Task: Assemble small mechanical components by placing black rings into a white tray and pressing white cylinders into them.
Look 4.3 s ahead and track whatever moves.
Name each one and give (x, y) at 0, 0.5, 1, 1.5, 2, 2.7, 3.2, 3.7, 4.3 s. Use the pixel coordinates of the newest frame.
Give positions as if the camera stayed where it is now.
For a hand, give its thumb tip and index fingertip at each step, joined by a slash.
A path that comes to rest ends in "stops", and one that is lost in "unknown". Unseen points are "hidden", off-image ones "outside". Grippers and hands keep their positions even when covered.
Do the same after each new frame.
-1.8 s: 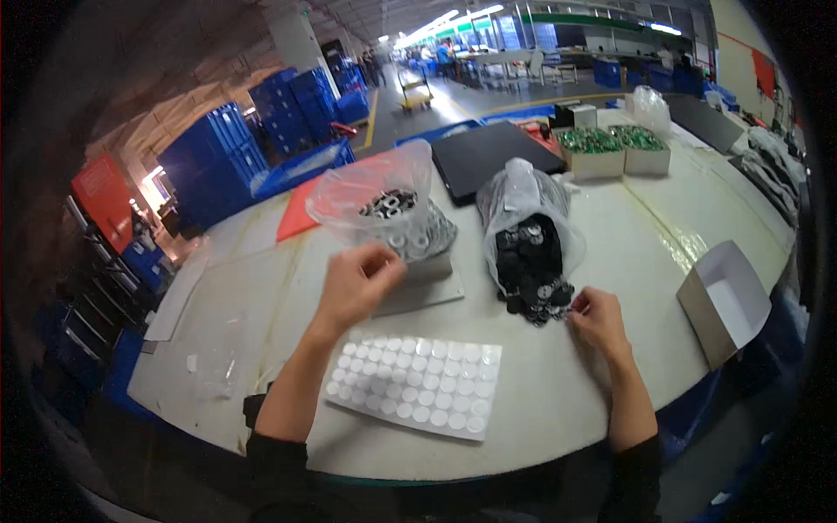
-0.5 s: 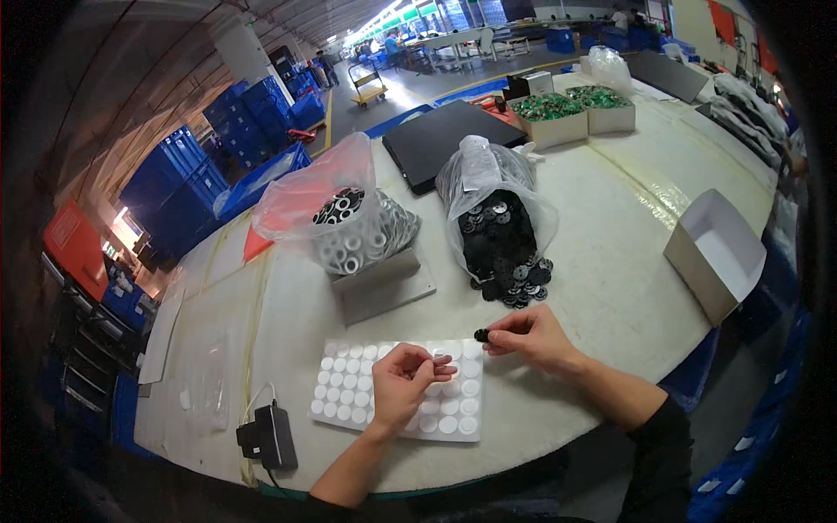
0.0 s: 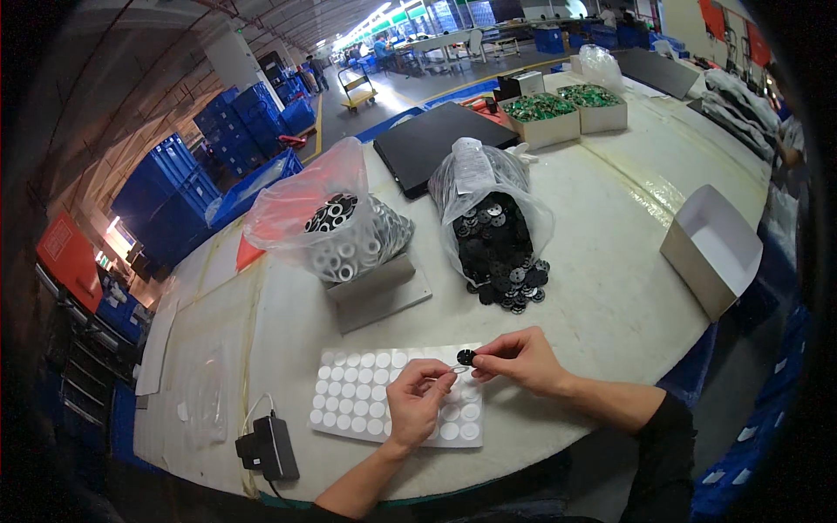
small black disc: (466, 357) (459, 369) (465, 376) (472, 378) (475, 394) (474, 384) (472, 383) (430, 364) hidden
white adhesive ring: (459, 369) (461, 373) (465, 376) (470, 378) (475, 392) (474, 384) (472, 381) (430, 362) hidden
left hand: (450, 376)/(448, 372) (454, 378)/(453, 373) (456, 380)/(458, 368) (465, 384)/(467, 371) (470, 392)/(470, 386) (459, 380)/(466, 377) (463, 379)/(468, 378) (435, 367)/(427, 354) (308, 219)/(295, 213)
right hand: (479, 360)/(475, 358) (474, 377)/(465, 370) (477, 379)/(473, 374) (481, 377)/(482, 377) (481, 388)/(485, 386) (482, 380)/(481, 378) (478, 376)/(482, 384) (538, 289)/(546, 287) (540, 303)/(545, 290)

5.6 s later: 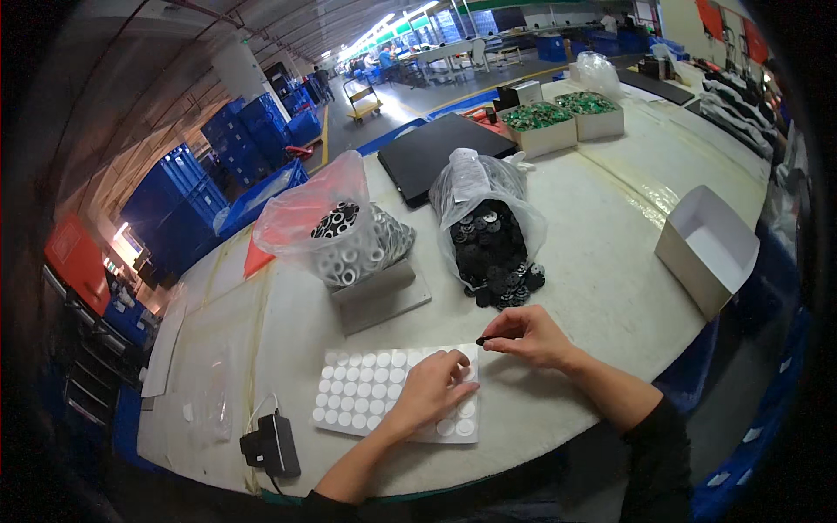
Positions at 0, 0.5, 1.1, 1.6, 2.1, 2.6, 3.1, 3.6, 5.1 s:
small black disc: (481, 341) (484, 339) (477, 344) (467, 355) (468, 358) (470, 361) (470, 365) (466, 365) (476, 378)
white adhesive ring: hidden hidden (444, 345) (467, 360) (466, 363) (469, 365) (469, 368) (466, 367) (476, 378)
left hand: (475, 383)/(463, 372) (473, 379)/(466, 376) (442, 354)/(442, 352) (465, 367)/(464, 367) (462, 366)/(464, 352) (462, 364)/(464, 356) (464, 369)/(465, 363) (458, 368)/(462, 363) (468, 375)/(468, 369)
right hand: (489, 345)/(488, 336) (489, 345)/(489, 337) (489, 342)/(486, 341) (481, 357)/(478, 357) (480, 361)/(479, 362) (479, 363)/(480, 362) (480, 369)/(478, 368) (477, 371)/(476, 370) (482, 378)/(487, 375)

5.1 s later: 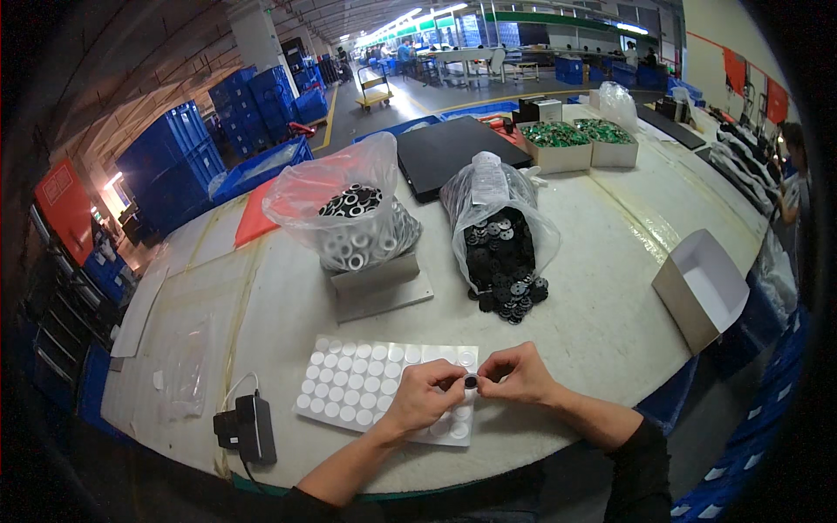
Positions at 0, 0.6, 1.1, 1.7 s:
right hand: (477, 383)/(482, 380) (475, 379)/(473, 375) (478, 373)/(480, 374) (496, 334)/(499, 352)

